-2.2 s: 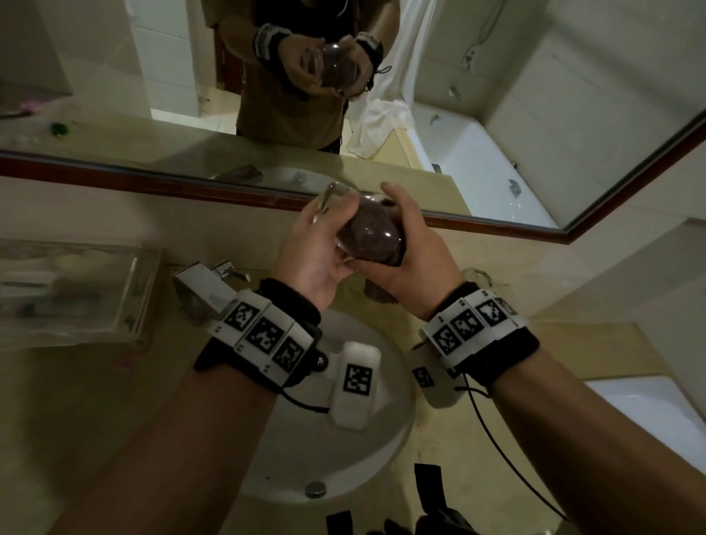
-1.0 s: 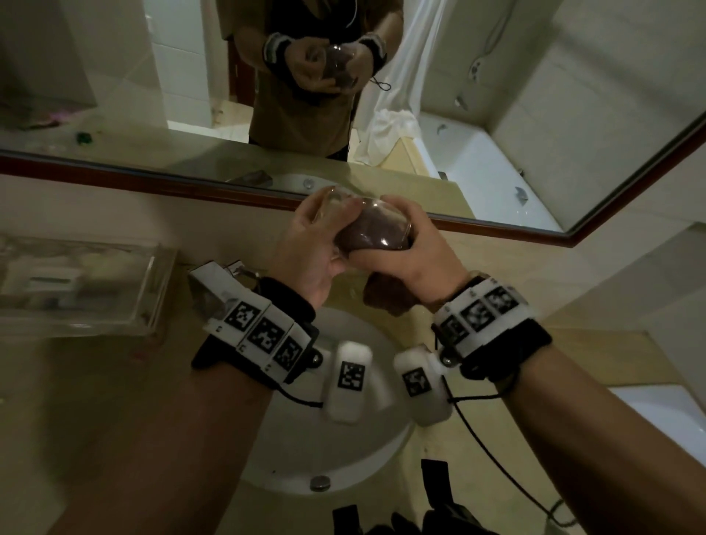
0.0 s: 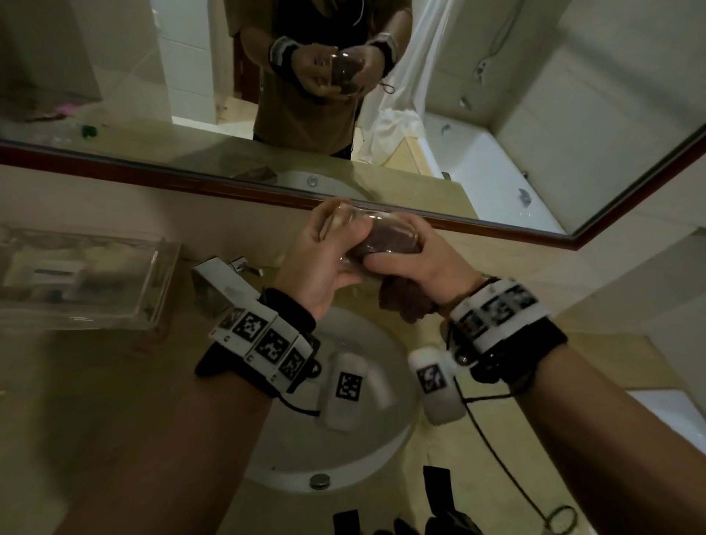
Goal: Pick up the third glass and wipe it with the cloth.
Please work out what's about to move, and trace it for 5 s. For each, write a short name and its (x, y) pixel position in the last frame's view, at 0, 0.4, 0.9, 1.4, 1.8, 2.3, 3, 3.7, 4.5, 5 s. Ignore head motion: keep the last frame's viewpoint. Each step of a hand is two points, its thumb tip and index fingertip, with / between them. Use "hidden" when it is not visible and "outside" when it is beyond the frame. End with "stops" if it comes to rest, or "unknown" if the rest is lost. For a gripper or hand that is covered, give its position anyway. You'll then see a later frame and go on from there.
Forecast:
clear drinking glass: (373, 236) (368, 229) (370, 229) (371, 232) (375, 218) (378, 225) (367, 228) (369, 225) (376, 225) (398, 228)
dark brown cloth: (397, 270) (381, 242) (383, 241) (381, 245) (387, 235) (391, 248) (380, 239) (384, 241) (388, 241) (411, 245)
left hand: (365, 221)/(358, 206) (356, 201)/(366, 203) (356, 200)/(365, 203) (363, 195)/(364, 200) (353, 181)/(362, 188) (368, 193)/(379, 194) (359, 196)/(377, 206) (369, 198)/(357, 193) (369, 190)/(366, 187) (387, 198)/(386, 195)
right hand: (358, 268)/(374, 220) (352, 268)/(376, 190) (355, 264)/(380, 185) (354, 272)/(380, 192) (353, 253)/(386, 179) (360, 267)/(385, 193) (354, 266)/(375, 186) (348, 266)/(388, 176) (356, 265)/(387, 193) (381, 270)/(408, 194)

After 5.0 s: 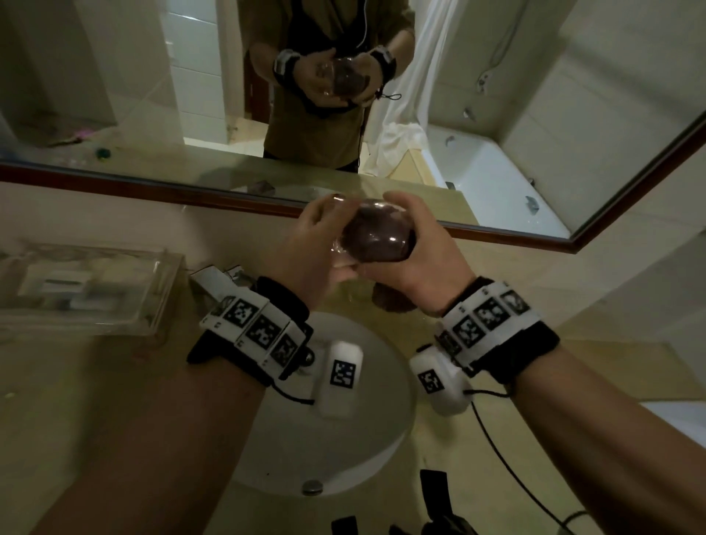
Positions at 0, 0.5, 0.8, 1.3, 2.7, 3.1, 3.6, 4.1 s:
clear drinking glass: (371, 229) (427, 228) (441, 242) (396, 237) (353, 225) (339, 222) (334, 217) (330, 224)
dark brown cloth: (383, 245) (445, 254) (458, 261) (414, 251) (372, 254) (358, 249) (352, 244) (346, 243)
left hand: (358, 201)/(360, 199) (421, 219)/(408, 193) (443, 222)/(420, 206) (379, 196)/(381, 208) (343, 197)/(345, 197) (331, 195)/(331, 194) (323, 192)/(328, 194) (319, 190)/(326, 198)
right hand: (353, 269)/(380, 197) (417, 270)/(435, 202) (430, 282)/(451, 206) (382, 279)/(422, 173) (336, 265)/(365, 206) (312, 263)/(353, 194) (311, 255)/(343, 190) (305, 262)/(339, 195)

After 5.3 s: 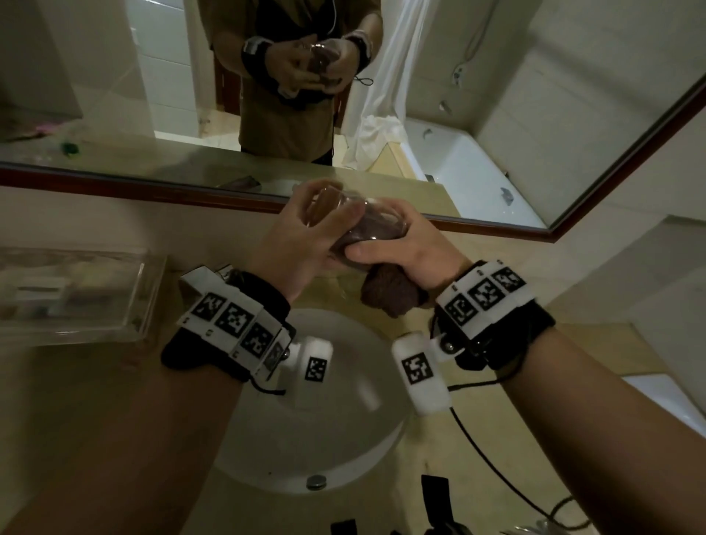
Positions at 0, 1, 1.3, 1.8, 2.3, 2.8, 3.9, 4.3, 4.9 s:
clear drinking glass: (360, 222) (344, 220) (339, 225) (341, 228) (338, 226) (333, 226) (343, 225) (333, 219) (339, 230)
dark brown cloth: (386, 276) (379, 276) (350, 235) (350, 235) (349, 236) (343, 233) (352, 239) (343, 229) (347, 239)
left hand: (360, 201)/(347, 187) (344, 198)/(335, 188) (328, 183)/(339, 193) (334, 182)/(341, 188) (336, 185)/(342, 199) (324, 177)/(336, 193) (331, 187)/(334, 191) (319, 182)/(338, 190) (334, 188)/(333, 193)
right hand: (338, 256)/(358, 209) (326, 256)/(342, 217) (322, 267)/(339, 181) (326, 269)/(344, 175) (326, 267)/(343, 183) (322, 264)/(337, 180) (323, 265)/(344, 188) (323, 258)/(339, 176) (320, 269)/(339, 188)

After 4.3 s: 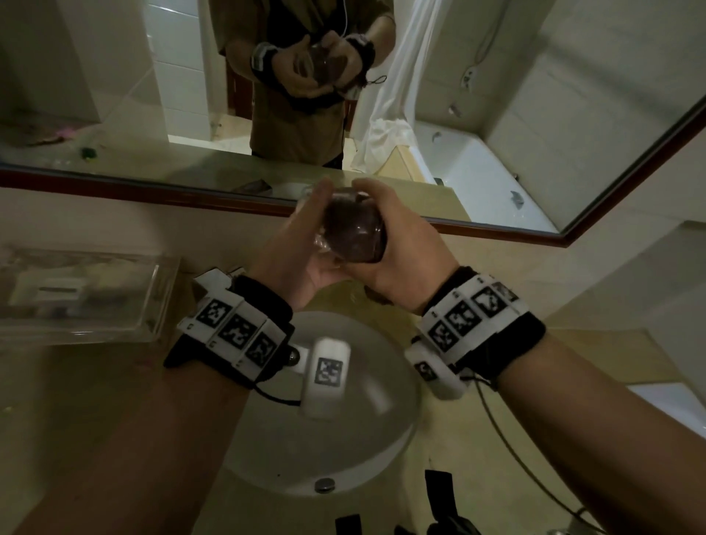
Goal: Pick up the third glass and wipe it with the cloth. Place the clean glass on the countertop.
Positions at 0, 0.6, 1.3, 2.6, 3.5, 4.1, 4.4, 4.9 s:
clear drinking glass: (346, 224) (352, 235) (365, 246) (351, 207) (535, 236) (538, 292) (527, 307) (510, 321)
dark brown cloth: (356, 234) (360, 244) (399, 291) (416, 254) (573, 270) (594, 313) (579, 329) (568, 343)
left hand: (333, 187)/(351, 195) (348, 193)/(346, 198) (359, 214)/(352, 210) (369, 181)/(333, 172) (550, 219)/(507, 216) (565, 290)/(524, 267) (543, 311)/(532, 293) (531, 324)/(509, 303)
right hand: (336, 263)/(352, 181) (333, 274)/(352, 193) (351, 274)/(349, 244) (409, 244)/(419, 210) (578, 257)/(583, 237) (600, 302)/(601, 293) (584, 317)/(582, 311) (574, 332)/(576, 325)

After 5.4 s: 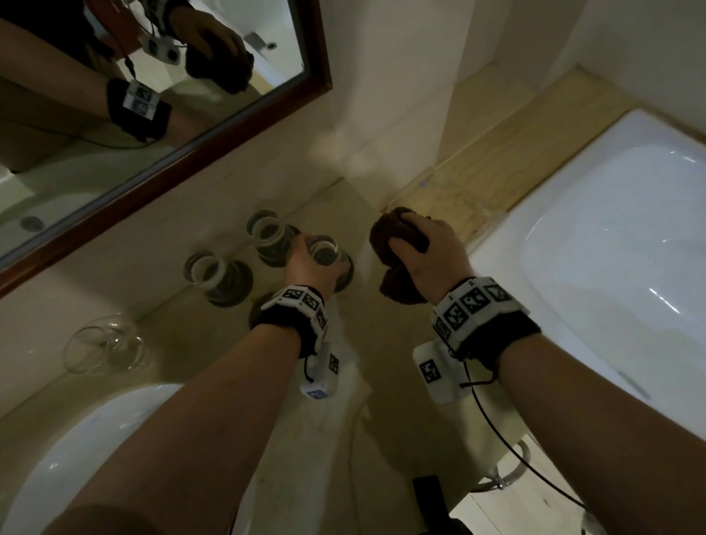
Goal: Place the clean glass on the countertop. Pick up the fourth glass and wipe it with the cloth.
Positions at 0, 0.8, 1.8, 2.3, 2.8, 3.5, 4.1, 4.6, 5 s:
clear drinking glass: (328, 258) hidden (306, 267) stops
dark brown cloth: (396, 253) (276, 260) (107, 323) (123, 323) (8, 400) outside outside outside outside
clear drinking glass: (106, 347) (106, 347) (106, 347) (99, 347) outside outside outside outside outside
left hand: (348, 258)/(311, 238) (176, 259)/(159, 248) (103, 347)/(56, 331) (117, 345)/(81, 330) outside outside outside outside outside
right hand: (392, 237)/(402, 213) (258, 252)/(269, 211) (77, 316)/(98, 282) (93, 317)/(113, 282) outside outside outside outside outside

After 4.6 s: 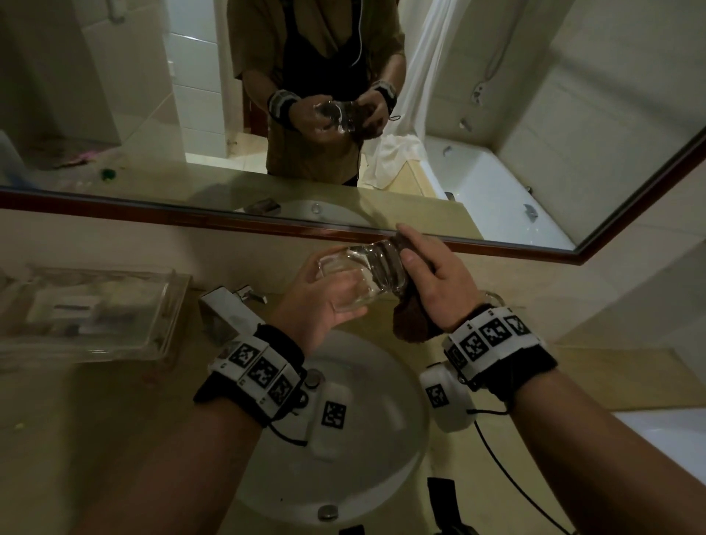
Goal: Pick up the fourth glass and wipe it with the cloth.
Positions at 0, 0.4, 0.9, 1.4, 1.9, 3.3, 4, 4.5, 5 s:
dark brown cloth: (409, 293) (409, 297) (419, 284) (426, 277) (431, 272) (424, 279) (423, 275) (421, 271) (429, 272)
clear drinking glass: (362, 274) (359, 257) (364, 264) (374, 264) (385, 267) (382, 246) (397, 228) (394, 224) (406, 221)
left hand: (363, 278)/(354, 254) (358, 260)/(354, 236) (371, 271)/(360, 236) (377, 273)/(368, 237) (387, 278)/(377, 240) (398, 234)/(396, 223) (409, 222)/(385, 210) (413, 209)/(383, 192) (408, 208)/(407, 201)
right hand: (403, 254)/(395, 226) (404, 255)/(389, 236) (411, 245)/(395, 230) (418, 233)/(406, 216) (423, 225)/(408, 214) (430, 235)/(431, 209) (446, 226)/(434, 209) (442, 223)/(430, 202) (449, 220)/(435, 206)

